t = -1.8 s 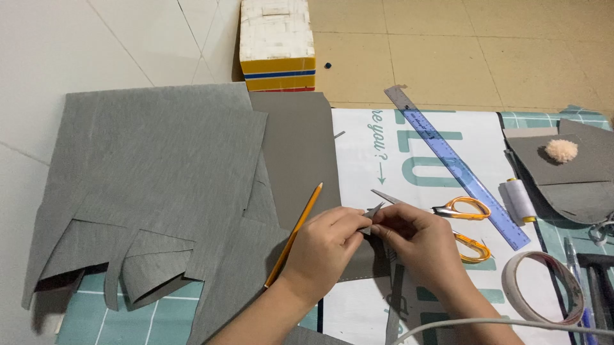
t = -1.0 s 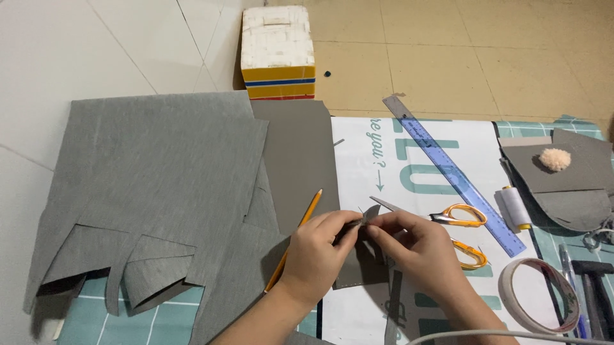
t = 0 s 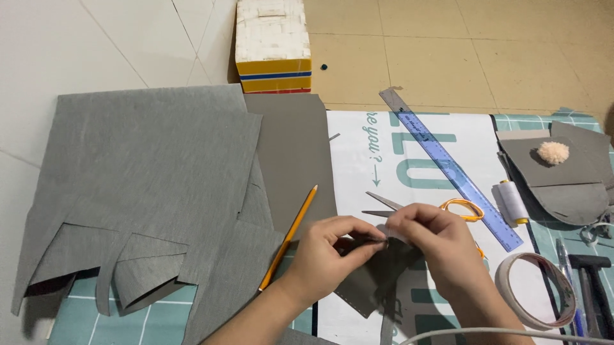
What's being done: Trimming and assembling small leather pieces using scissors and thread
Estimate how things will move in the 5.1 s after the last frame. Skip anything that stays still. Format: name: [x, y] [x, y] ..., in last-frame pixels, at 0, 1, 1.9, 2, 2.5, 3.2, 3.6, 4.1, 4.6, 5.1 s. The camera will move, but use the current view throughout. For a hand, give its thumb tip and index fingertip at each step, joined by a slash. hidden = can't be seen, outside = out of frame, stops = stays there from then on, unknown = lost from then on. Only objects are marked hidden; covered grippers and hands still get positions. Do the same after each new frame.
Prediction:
small dark gray stitched leather piece: [376, 272] [373, 266] [366, 255] [364, 255] [359, 253] [362, 250] [361, 249] [360, 254] stops
sewing needle with white thread: hidden hidden [394, 216] [389, 216] [379, 218] [379, 218] [372, 218] hidden hidden hidden
left hand: [383, 245]/[383, 240] [370, 226]/[364, 204] [366, 217]/[379, 218] [365, 217]/[375, 218] [363, 220]/[369, 219] [363, 220]/[371, 217] [364, 224]/[363, 217] [359, 227]/[360, 219] [351, 241]/[369, 226] [347, 241]/[369, 227]
right hand: [395, 221]/[393, 227] [393, 218]/[385, 210] [422, 205]/[399, 187] [418, 213]/[403, 190] [396, 228]/[391, 222] [397, 229]/[390, 223] [385, 230]/[379, 224] [372, 227]/[373, 224] stops

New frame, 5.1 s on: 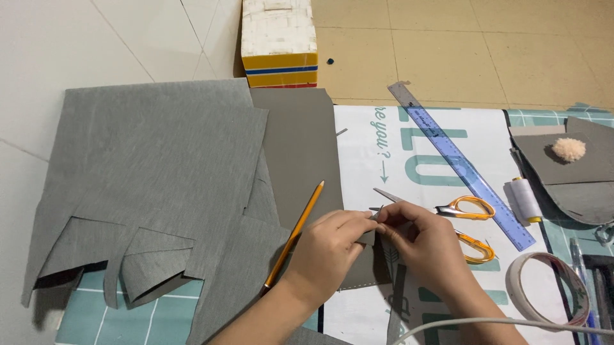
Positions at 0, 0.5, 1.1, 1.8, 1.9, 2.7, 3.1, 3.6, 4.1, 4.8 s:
small dark gray stitched leather piece: [367, 255] [367, 256] [366, 254] [359, 235] [358, 234] [367, 247] [368, 247] [360, 238] [379, 264] [386, 278]
sewing needle with white thread: hidden hidden hidden [358, 195] [356, 193] [374, 207] [370, 206] [366, 201] [396, 234] [403, 243]
left hand: [353, 238]/[376, 224] [351, 237]/[377, 226] [364, 227]/[367, 219] [355, 205]/[355, 200] [352, 202]/[353, 199] [371, 217]/[371, 217] [370, 215]/[369, 215] [360, 204]/[358, 206] [391, 238]/[389, 234] [397, 253]/[395, 247]
right hand: [380, 228]/[379, 224] [380, 228]/[379, 225] [379, 225]/[378, 225] [378, 231]/[375, 223] [377, 236]/[377, 235] [386, 230]/[392, 222] [381, 223]/[381, 223] [385, 230]/[380, 223] [399, 224]/[398, 229] [406, 228]/[404, 233]

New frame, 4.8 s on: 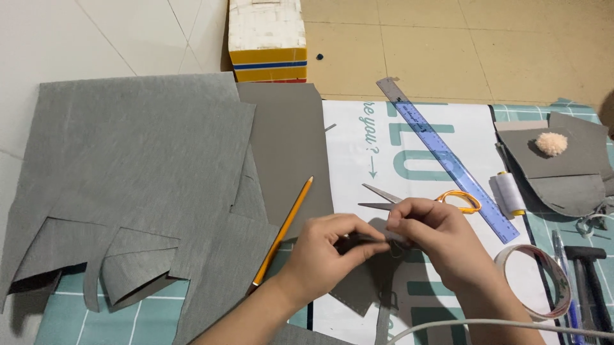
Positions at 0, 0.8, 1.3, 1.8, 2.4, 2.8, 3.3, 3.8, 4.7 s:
small dark gray stitched leather piece: [374, 273] [377, 266] [365, 253] [357, 244] [358, 239] [360, 241] [361, 241] [357, 243] [359, 249]
sewing needle with white thread: [391, 238] hidden hidden [387, 202] [385, 198] [367, 211] [368, 212] hidden hidden
left hand: [385, 248]/[384, 243] [380, 242]/[372, 211] [370, 219]/[371, 210] [356, 208]/[375, 201] [356, 207]/[361, 199] [359, 211]/[362, 205] [361, 212]/[365, 206] [359, 215]/[361, 206] [350, 232]/[366, 216]
right hand: [395, 224]/[392, 229] [407, 196]/[402, 190] [392, 208]/[390, 204] [395, 213]/[392, 202] [391, 211]/[388, 199] [376, 224]/[376, 225] [377, 225]/[376, 224] [375, 221]/[372, 219] [370, 221]/[367, 216]

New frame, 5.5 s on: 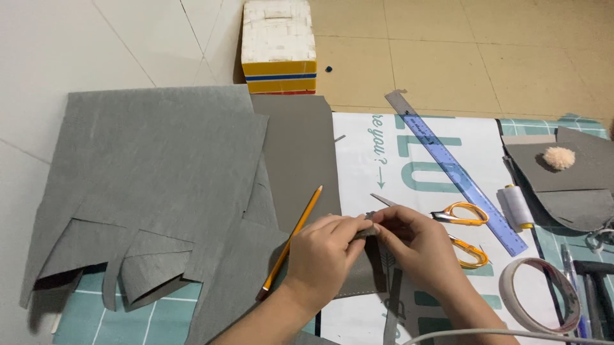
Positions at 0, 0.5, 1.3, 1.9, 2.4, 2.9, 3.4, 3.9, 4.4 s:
small dark gray stitched leather piece: [364, 259] [367, 255] [375, 273] [385, 269] [382, 260] [367, 252] stops
sewing needle with white thread: hidden hidden [395, 236] [416, 212] [411, 213] [405, 214] [398, 215] [381, 220] [381, 221]
left hand: [363, 235]/[369, 223] [363, 229]/[370, 220] [389, 247]/[390, 243] [382, 232]/[393, 229] [377, 230]/[360, 204] [372, 224]/[387, 221] [374, 224]/[377, 218] [370, 219]/[371, 212] [372, 223]/[373, 215]
right hand: [375, 227]/[371, 223] [380, 228]/[374, 223] [402, 226]/[399, 236] [436, 194]/[428, 199] [406, 211]/[402, 209] [404, 222]/[398, 215] [415, 212]/[408, 198] [394, 236]/[390, 231] [393, 236]/[387, 230]

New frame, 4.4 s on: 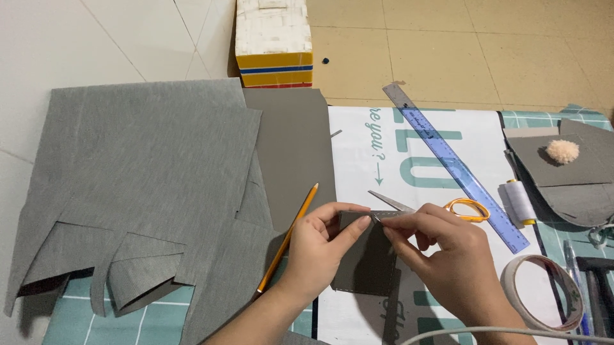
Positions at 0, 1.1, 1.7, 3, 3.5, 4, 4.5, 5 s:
small dark gray stitched leather piece: [366, 254] [365, 255] [367, 257] [365, 257] [373, 256] [379, 280] [379, 270] [364, 252]
sewing needle with white thread: [377, 219] [373, 218] hidden hidden [382, 211] [400, 237] [400, 229] [400, 221]
left hand: [367, 221]/[369, 213] [368, 223]/[360, 221] [350, 237]/[370, 223] [364, 230]/[369, 217] [370, 226]/[375, 222] [388, 251]/[392, 250] [383, 239]/[356, 228] [386, 241]/[390, 222]
right hand: [389, 234]/[384, 229] [383, 232]/[377, 224] [377, 227]/[373, 223] [378, 228]/[377, 230] [403, 209]/[392, 216] [402, 221]/[399, 226] [410, 204]/[403, 214] [413, 206]/[407, 214]

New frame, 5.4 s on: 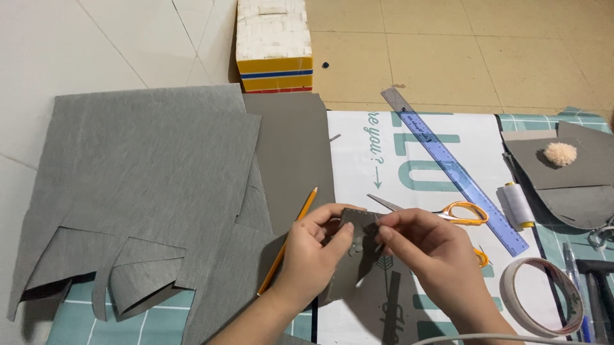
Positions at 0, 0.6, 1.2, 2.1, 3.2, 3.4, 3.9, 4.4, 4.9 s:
small dark gray stitched leather piece: [352, 254] [360, 248] [362, 260] [365, 262] [371, 270] [368, 270] [374, 278] [372, 264] [382, 269]
sewing needle with white thread: [377, 222] [376, 224] [373, 233] [374, 236] [370, 222] [355, 211] [372, 224] [388, 225] [374, 236]
left hand: [351, 225]/[363, 214] [357, 221]/[363, 214] [364, 228]/[370, 223] [367, 228]/[372, 222] [363, 230]/[370, 225] [356, 223]/[361, 220] [369, 240]/[376, 222] [361, 225]/[364, 224] [366, 228]/[373, 225]
right hand: [383, 233]/[377, 229] [391, 229]/[391, 219] [378, 245]/[378, 246] [380, 245]/[379, 252] [401, 232]/[399, 215] [447, 211]/[439, 206] [387, 226]/[385, 224] [403, 219]/[396, 213] [379, 244]/[378, 249]

